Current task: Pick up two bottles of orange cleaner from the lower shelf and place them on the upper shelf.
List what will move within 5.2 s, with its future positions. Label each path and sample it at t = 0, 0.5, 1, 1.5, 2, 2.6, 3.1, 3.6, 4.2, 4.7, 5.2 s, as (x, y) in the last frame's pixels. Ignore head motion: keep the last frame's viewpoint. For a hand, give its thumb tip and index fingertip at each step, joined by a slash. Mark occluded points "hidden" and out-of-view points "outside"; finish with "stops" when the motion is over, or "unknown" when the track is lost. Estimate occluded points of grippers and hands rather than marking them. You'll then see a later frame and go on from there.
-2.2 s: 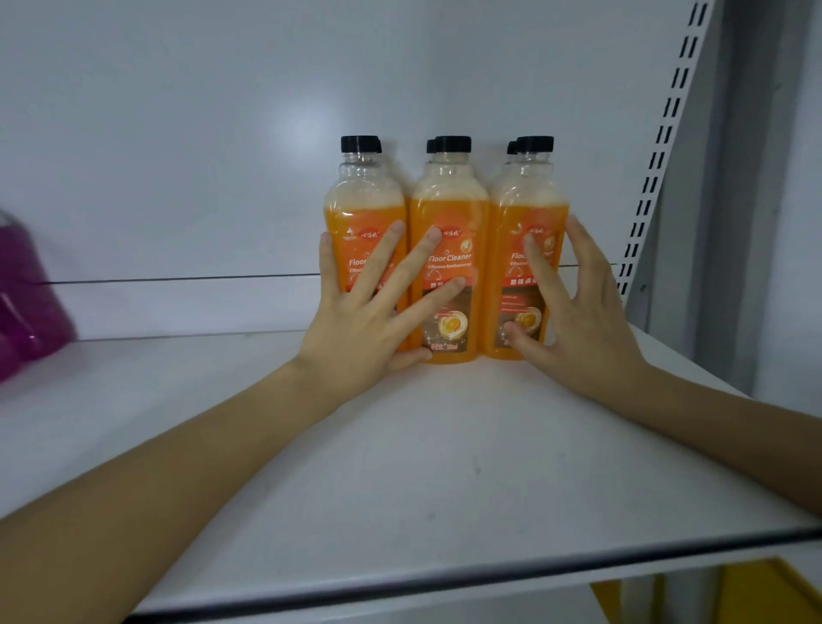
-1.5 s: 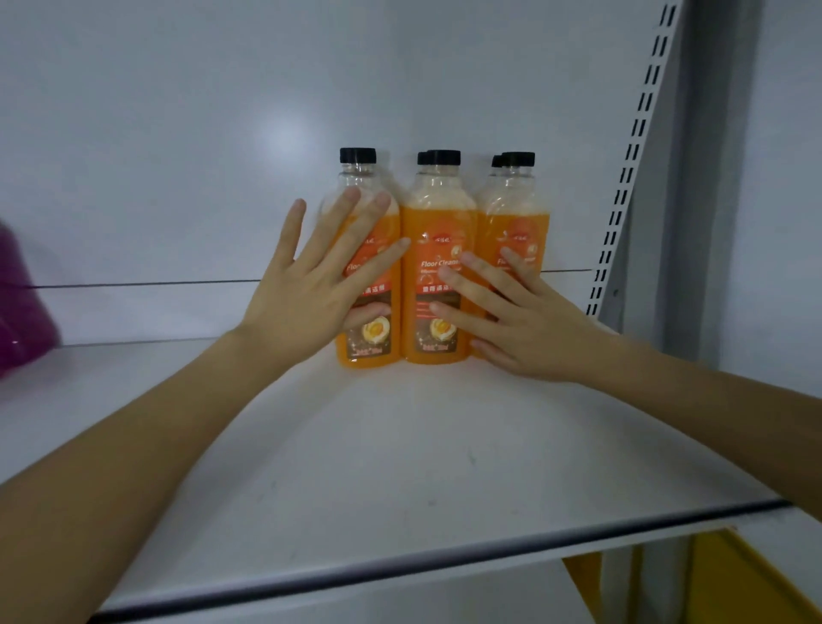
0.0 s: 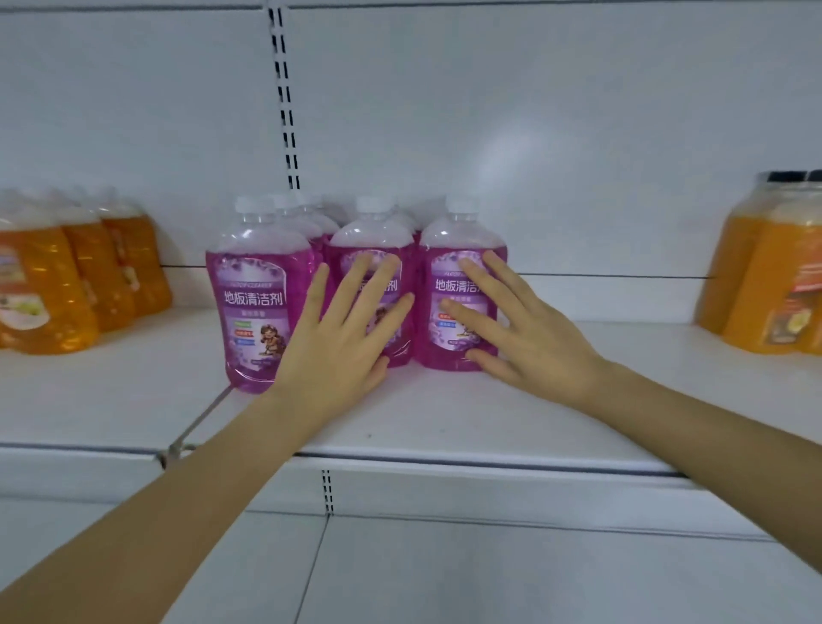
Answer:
left hand: (369, 358)/(389, 290) (358, 357)/(377, 285) (352, 345)/(370, 293) (322, 361)/(329, 287) (355, 333)/(383, 285) (385, 323)/(402, 274) (37, 284)/(55, 243) outside (1, 339)/outside outside outside
right hand: (470, 343)/(453, 297) (470, 345)/(450, 300) (470, 351)/(441, 302) (406, 350)/(373, 302) (456, 323)/(426, 276) (466, 333)/(439, 295) (216, 322)/(186, 270) (6, 344)/outside (68, 324)/(32, 281) (47, 331)/(7, 286) (17, 325)/outside

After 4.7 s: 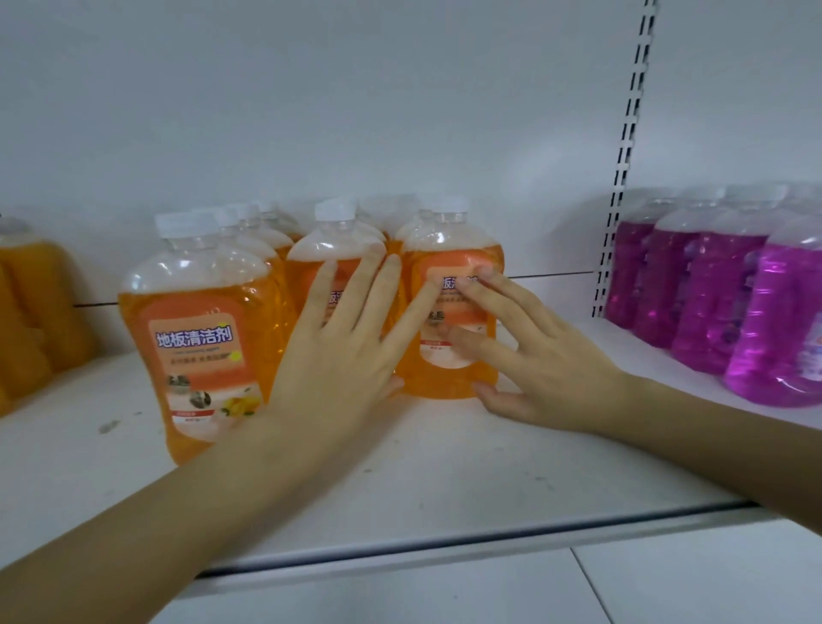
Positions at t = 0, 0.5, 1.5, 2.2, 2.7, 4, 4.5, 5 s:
right hand: (472, 369)/(446, 318) (459, 365)/(444, 305) (493, 321)/(507, 213) (473, 316)/(475, 223) (465, 339)/(480, 223) (426, 350)/(424, 266) (425, 346)/(425, 262) (268, 416)/(225, 316)

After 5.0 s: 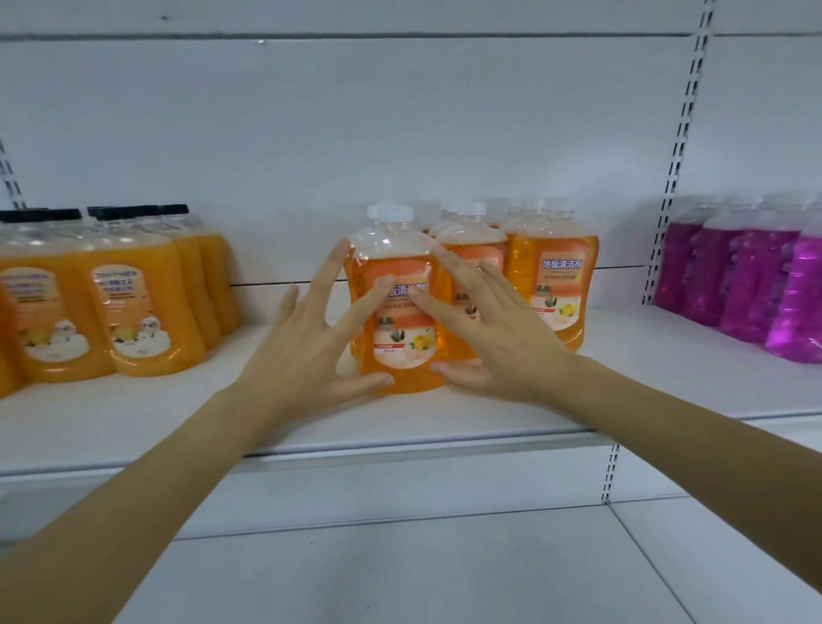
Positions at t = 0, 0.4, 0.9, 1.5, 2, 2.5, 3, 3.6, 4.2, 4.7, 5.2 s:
left hand: (402, 369)/(390, 272) (397, 392)/(391, 280) (409, 384)/(393, 279) (383, 347)/(380, 279) (148, 330)/(153, 264) (79, 360)/(89, 300) (78, 359)/(85, 305) (61, 367)/(51, 307) outside outside (74, 350)/(64, 279)
right hand: (431, 353)/(413, 278) (427, 356)/(415, 282) (426, 362)/(414, 287) (426, 357)/(410, 294) (273, 362)/(224, 315) (173, 361)/(128, 314) (169, 355)/(131, 329) (169, 360)/(133, 330) (86, 362)/(37, 318) (104, 364)/(56, 323) (165, 362)/(131, 296)

